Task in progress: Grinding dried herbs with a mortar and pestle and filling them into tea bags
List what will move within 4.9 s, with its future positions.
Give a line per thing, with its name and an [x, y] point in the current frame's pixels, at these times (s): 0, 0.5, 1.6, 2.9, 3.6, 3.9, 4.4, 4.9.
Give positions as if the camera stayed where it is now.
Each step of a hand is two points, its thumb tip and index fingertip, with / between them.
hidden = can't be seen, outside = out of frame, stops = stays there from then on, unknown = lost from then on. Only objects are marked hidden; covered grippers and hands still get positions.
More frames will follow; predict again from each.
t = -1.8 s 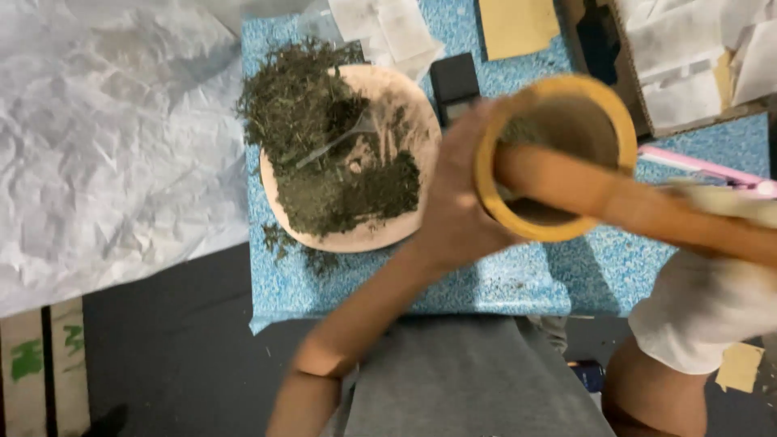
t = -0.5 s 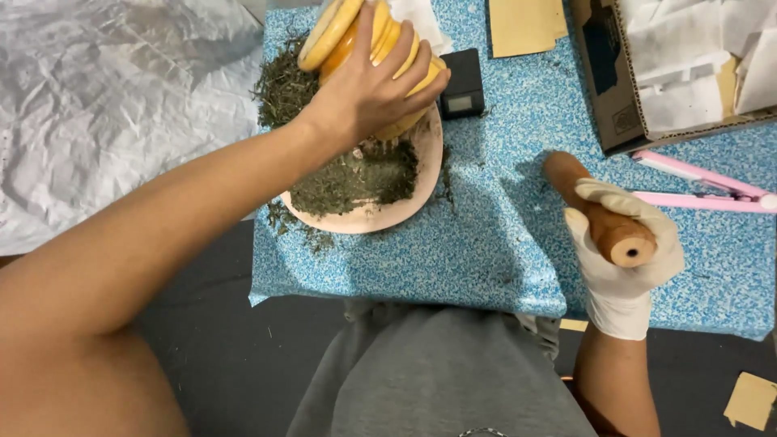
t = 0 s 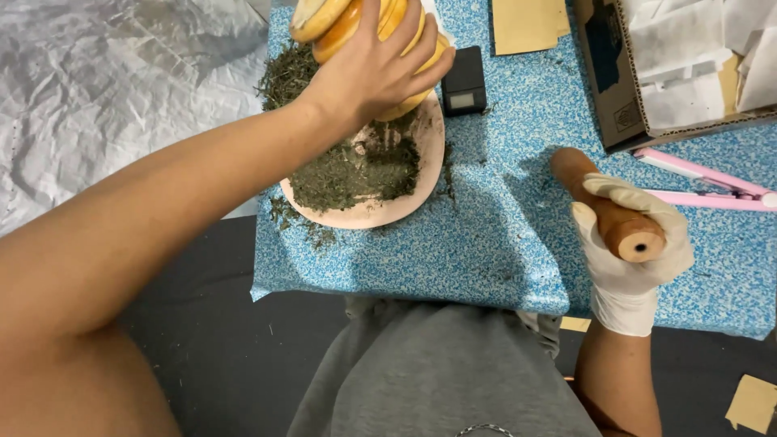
yellow wooden mortar: [368, 49] [463, 86] [553, 111] stops
wooden pestle: [603, 204] [708, 210] [617, 131] [624, 133] stops
white tea bag: hidden hidden hidden hidden hidden [408, 14] outside outside
left hand: [392, 89]/[454, 43] [498, 110]/[482, 30] [490, 177]/[470, 123] [347, 182]/[346, 162] outside [375, 8]/outside [372, 15]/outside outside
right hand: [576, 209]/[613, 195] [774, 256]/outside [608, 154]/[646, 112] [349, 121]/[353, 122] [373, 67]/[389, 83] [404, 34]/[431, 31] outside outside

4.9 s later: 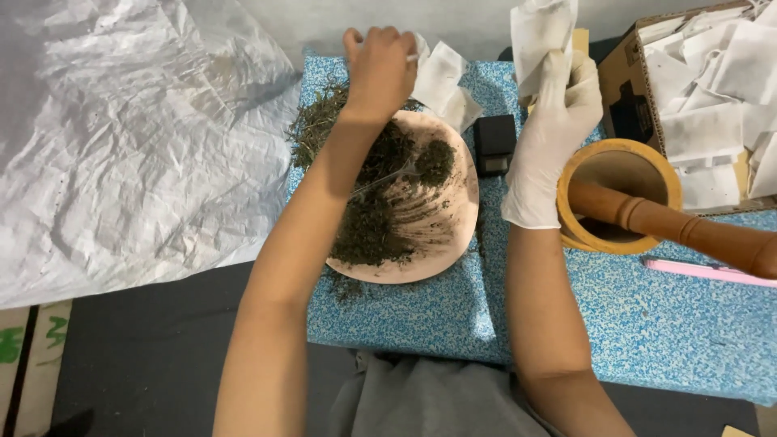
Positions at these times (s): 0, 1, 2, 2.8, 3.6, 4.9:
white tea bag: [416, 51] [402, 194] [452, 237] [472, 254] [466, 266] [459, 269]
white tea bag: [541, 42] [485, 215] [508, 251] [520, 268] [506, 261] [493, 251]
left hand: [407, 62]/[415, 60] [411, 204]/[406, 184] [466, 215]/[478, 222] [496, 255]/[487, 247] [496, 262]/[488, 256] [479, 282]/[478, 256]
right hand: [561, 55]/[546, 88] [493, 227]/[492, 224] [531, 275]/[527, 259] [489, 264]/[484, 260] [483, 264]/[487, 260] [466, 304]/[457, 265]

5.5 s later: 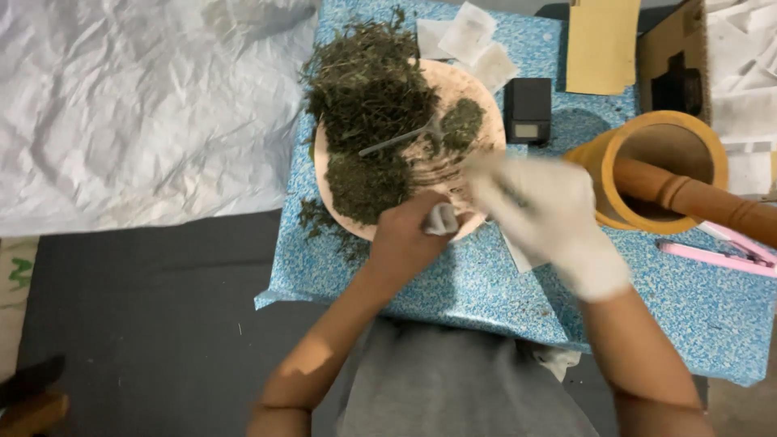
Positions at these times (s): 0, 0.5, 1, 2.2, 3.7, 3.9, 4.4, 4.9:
clear plastic spoon: [403, 138] [388, 146] [482, 115] [517, 142] [527, 178] [524, 178] [510, 184] [506, 161]
white tea bag: [441, 220] [402, 233] [408, 231] [455, 156] [440, 167] [439, 171] [449, 176] [438, 166]
left hand: [464, 226]/[455, 210] [430, 228]/[417, 228] [439, 231]/[424, 228] [451, 156]/[448, 145] [459, 160]/[455, 143] [461, 171]/[457, 142] [456, 165]/[465, 150] [461, 168]/[452, 146]
right hand: [464, 187]/[484, 201] [417, 136]/[420, 150] [471, 105]/[475, 100] [518, 124]/[524, 124] [558, 172]/[540, 171] [544, 169]/[528, 169] [498, 179]/[496, 191] [514, 155]/[501, 172]

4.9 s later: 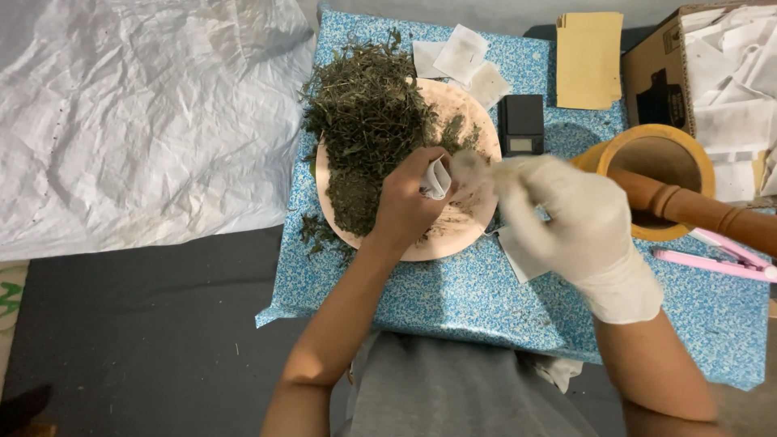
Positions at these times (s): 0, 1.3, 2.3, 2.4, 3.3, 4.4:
clear plastic spoon: [504, 174] [504, 179] [501, 178] [499, 181] [473, 181] [468, 188]
white tea bag: [436, 178] [436, 171] [431, 173] [435, 173] [383, 152] [400, 157]
left hand: [458, 180]/[450, 160] [450, 157]/[450, 145] [440, 173]/[438, 152] [438, 169]/[440, 152] [407, 134]/[409, 139] [400, 140]/[416, 108]
right hand: [511, 168]/[500, 184] [515, 166]/[501, 163] [512, 182]/[502, 179] [501, 184]/[493, 182] [479, 199]/[474, 186] [495, 171]/[535, 147]

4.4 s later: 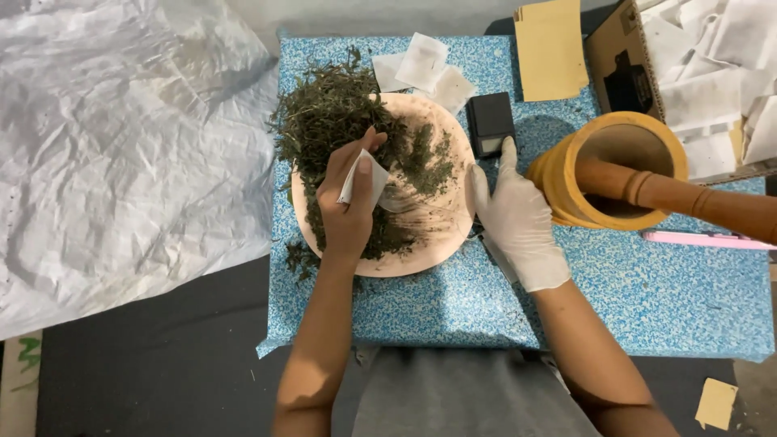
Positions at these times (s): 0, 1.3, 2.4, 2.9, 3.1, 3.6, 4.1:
white tea bag: [364, 181] [457, 163] [451, 143] [497, 103] stops
left hand: [362, 164]/[373, 131] [479, 156]/[501, 128] [443, 141]/[436, 138] [488, 94]/[477, 81] [464, 99]/[449, 66] [447, 136]/[452, 119] [461, 121]/[462, 111]
right hand: [472, 174]/[509, 144] [475, 183]/[470, 167] [480, 181]/[478, 170] [467, 200]/[461, 185] [469, 203]/[460, 189] [464, 212]/[452, 199] [467, 209]/[455, 198]

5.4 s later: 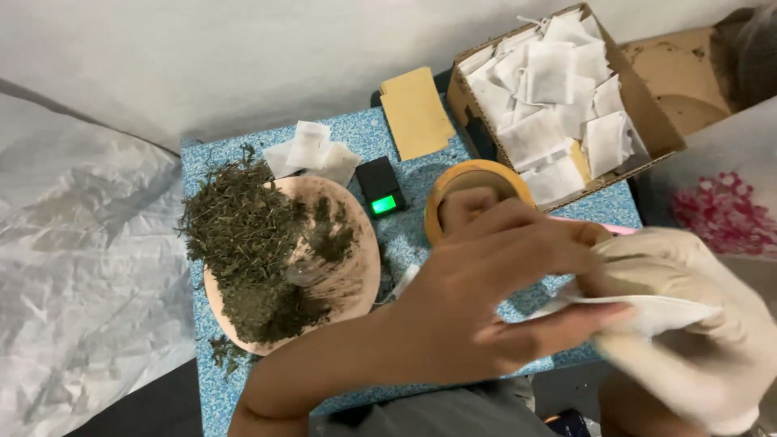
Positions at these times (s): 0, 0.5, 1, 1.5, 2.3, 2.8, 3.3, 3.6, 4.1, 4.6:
white tea bag: [637, 314] [585, 60] hidden hidden hidden hidden hidden hidden hidden hidden
white tea bag: [408, 280] [408, 280] [408, 280] [421, 291] [335, 233] [334, 244] [341, 247] [338, 252] [341, 254] [332, 253]
left hand: [601, 307]/[590, 284] [395, 215]/[394, 190] [282, 202]/[285, 190] [265, 225]/[263, 207] [330, 234]/[337, 222] [345, 236]/[332, 242] [355, 243]/[342, 248] [367, 251]/[364, 231] [361, 252]/[368, 228] [371, 251]/[361, 223]
right hand: [614, 325]/[595, 285] [602, 57]/[602, 52] [479, 316]/[467, 273] [420, 295]/[430, 256] [339, 240]/[348, 216] [350, 242]/[347, 225] [352, 243]/[349, 236] [348, 251]/[345, 249] [344, 255]/[335, 255] [337, 264]/[334, 260]

